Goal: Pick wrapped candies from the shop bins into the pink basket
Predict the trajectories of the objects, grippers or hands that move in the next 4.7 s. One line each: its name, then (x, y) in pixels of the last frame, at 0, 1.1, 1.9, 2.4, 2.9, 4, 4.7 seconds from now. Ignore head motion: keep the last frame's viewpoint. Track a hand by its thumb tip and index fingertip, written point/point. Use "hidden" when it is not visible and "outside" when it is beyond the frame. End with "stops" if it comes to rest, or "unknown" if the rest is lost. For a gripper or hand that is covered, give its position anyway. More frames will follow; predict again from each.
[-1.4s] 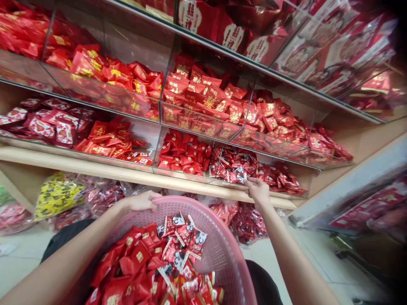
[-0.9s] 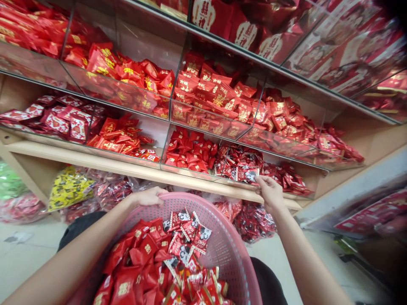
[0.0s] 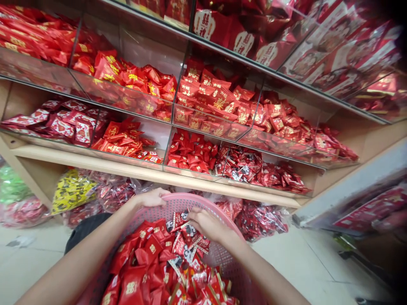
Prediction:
pink plastic basket: (173, 256) (174, 256) (176, 258) (176, 258) (174, 253) (179, 243) (178, 250)
right hand: (191, 222)/(190, 224) (188, 258)/(183, 246) (215, 249)/(204, 239) (216, 251)/(206, 234) (190, 221)/(186, 210) (261, 170)/(266, 171) (277, 168)/(276, 170)

